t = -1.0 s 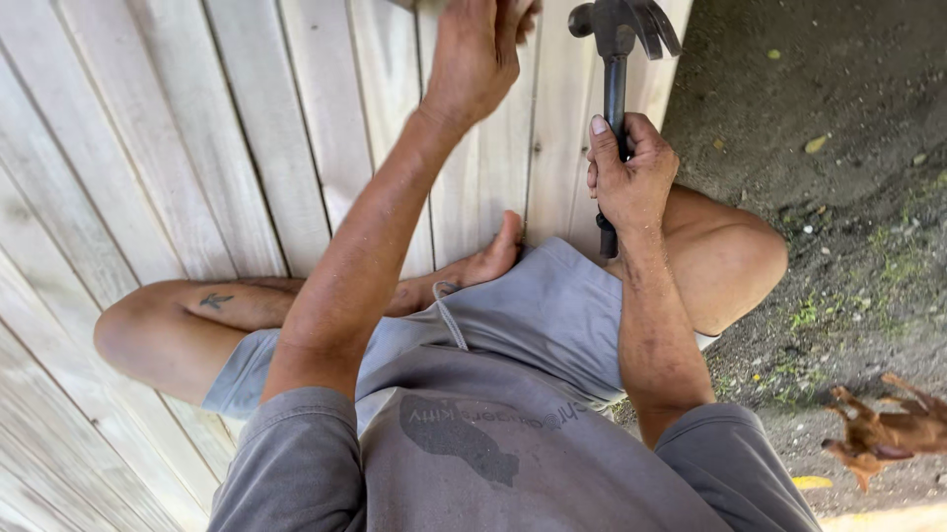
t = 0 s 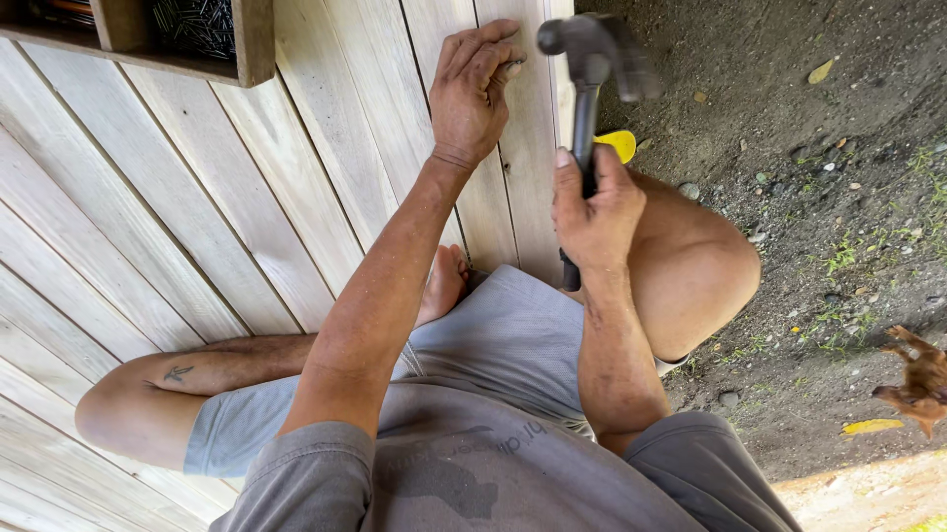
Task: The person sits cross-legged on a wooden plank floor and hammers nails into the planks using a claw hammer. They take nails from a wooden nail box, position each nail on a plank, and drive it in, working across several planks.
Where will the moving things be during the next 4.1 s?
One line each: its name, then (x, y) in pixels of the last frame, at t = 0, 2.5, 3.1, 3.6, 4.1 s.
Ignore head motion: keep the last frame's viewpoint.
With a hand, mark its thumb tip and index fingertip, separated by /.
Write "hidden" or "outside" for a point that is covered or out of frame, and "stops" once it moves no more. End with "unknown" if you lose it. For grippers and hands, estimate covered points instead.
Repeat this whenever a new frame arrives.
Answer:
claw hammer: (586, 126) (462, 119) (526, 100) (536, 113) (522, 120)
small steel nail: hidden hidden (445, 48) (466, 61) (465, 62)
right hand: (561, 151)/(567, 174) (452, 137)/(479, 156) (519, 124)/(540, 138) (516, 144)/(542, 163) (518, 154)/(540, 164)

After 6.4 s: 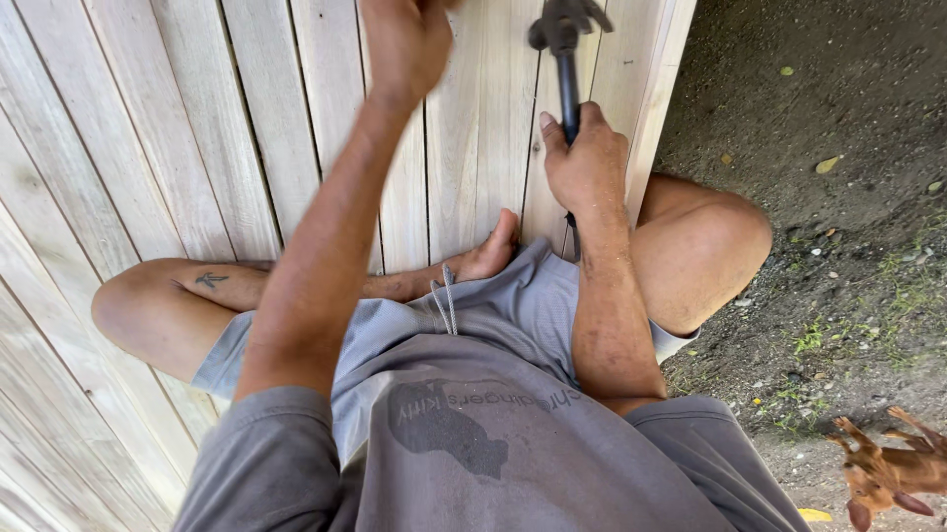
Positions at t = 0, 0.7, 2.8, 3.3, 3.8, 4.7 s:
claw hammer: (568, 92) (580, 101) (505, 95) stops
right hand: (544, 115)/(570, 134) (557, 132)/(584, 152) (500, 134)/(528, 132) (493, 142)/(526, 141) (505, 145)/(538, 139) (507, 136)/(536, 146)

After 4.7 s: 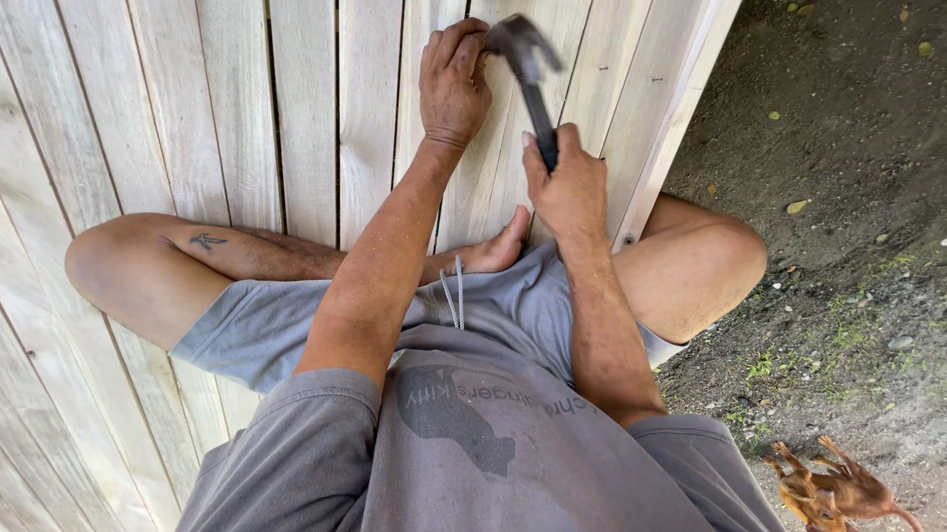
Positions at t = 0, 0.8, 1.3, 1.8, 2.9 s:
claw hammer: (533, 98) (531, 88) (534, 68) (534, 66) (488, 84)
left hand: (483, 50)/(487, 39) (459, 34)/(471, 6) unknown
right hand: (526, 134)/(553, 148) (523, 131)/(549, 148) (521, 109)/(549, 126) (521, 111)/(544, 129) (485, 126)/(512, 137)

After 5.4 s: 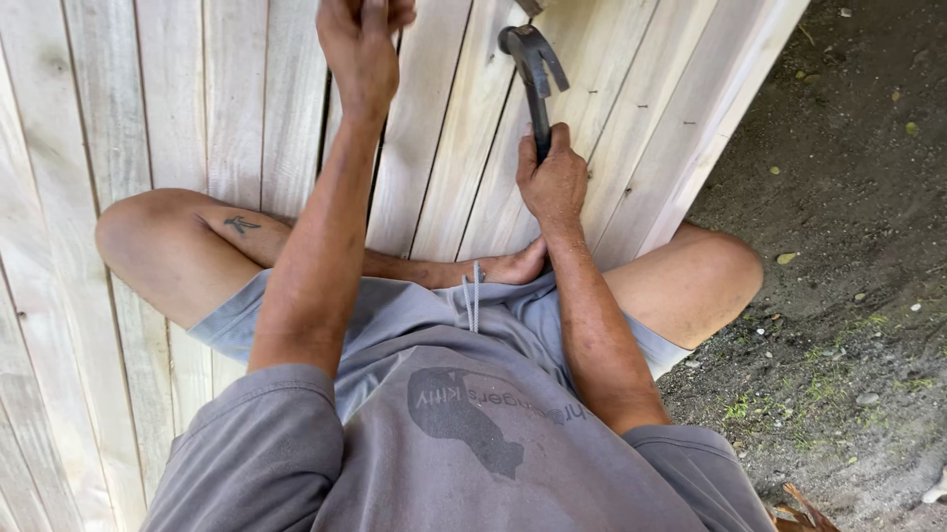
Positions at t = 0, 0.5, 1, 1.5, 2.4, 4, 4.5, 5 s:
claw hammer: (536, 96) (544, 103) (546, 81) (513, 80) (499, 93) (496, 105) (495, 103) (502, 96)
right hand: (527, 131)/(544, 144) (535, 137)/(551, 151) (531, 130)/(548, 142) (505, 130)/(531, 141) (502, 133)/(528, 144) (498, 134)/(518, 140) (499, 133)/(519, 141) (507, 133)/(526, 138)

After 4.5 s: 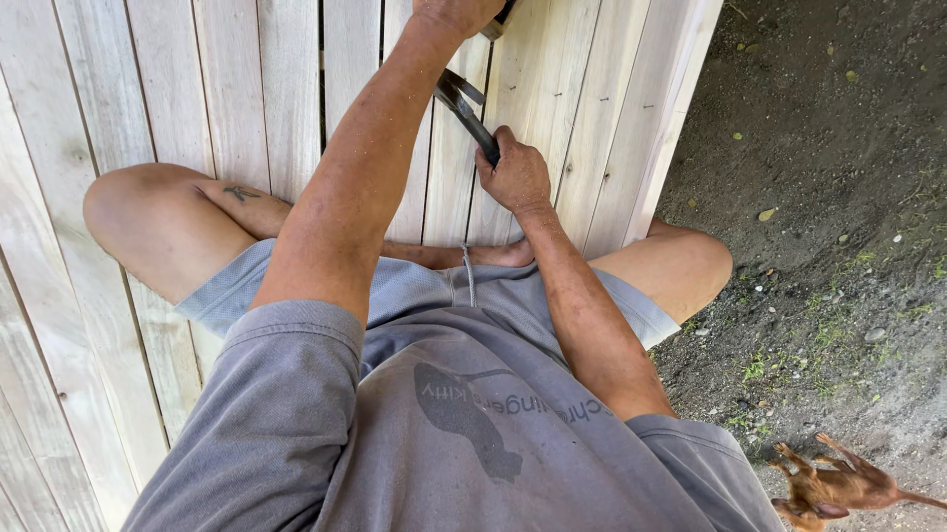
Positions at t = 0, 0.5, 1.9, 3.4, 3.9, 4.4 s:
claw hammer: (471, 121) (476, 113) (420, 88) (454, 138) (453, 135) (462, 114)
right hand: (479, 147)/(499, 151) (486, 146)/(505, 147) (432, 131)/(459, 139) (457, 159)/(474, 159) (460, 159)/(476, 159) (470, 146)/(488, 149)

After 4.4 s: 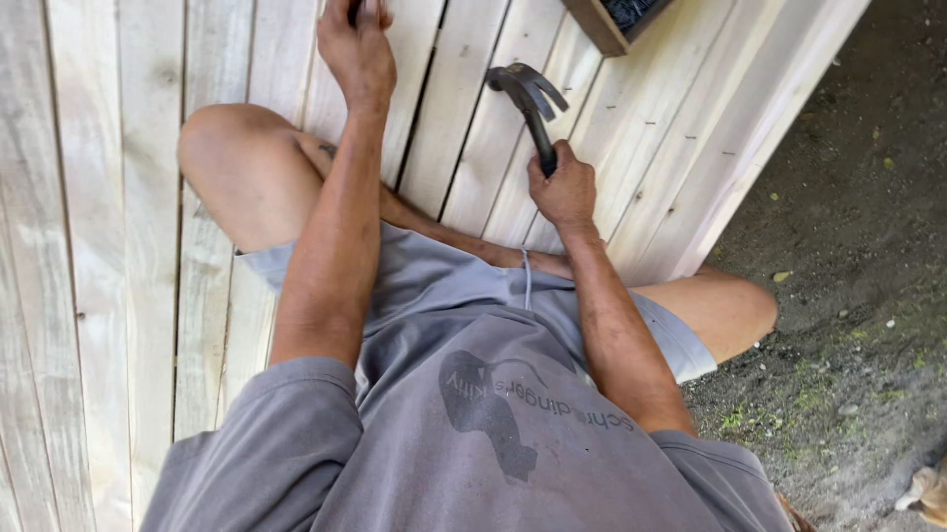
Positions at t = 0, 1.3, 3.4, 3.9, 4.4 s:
claw hammer: (533, 118) (462, 68) (534, 131) (454, 65) (451, 81)
left hand: outside (413, 22)/(416, 6) unknown
right hand: (534, 151)/(549, 158) (471, 110)/(493, 120) (538, 165)/(553, 170) (448, 114)/(478, 128) (450, 123)/(472, 133)

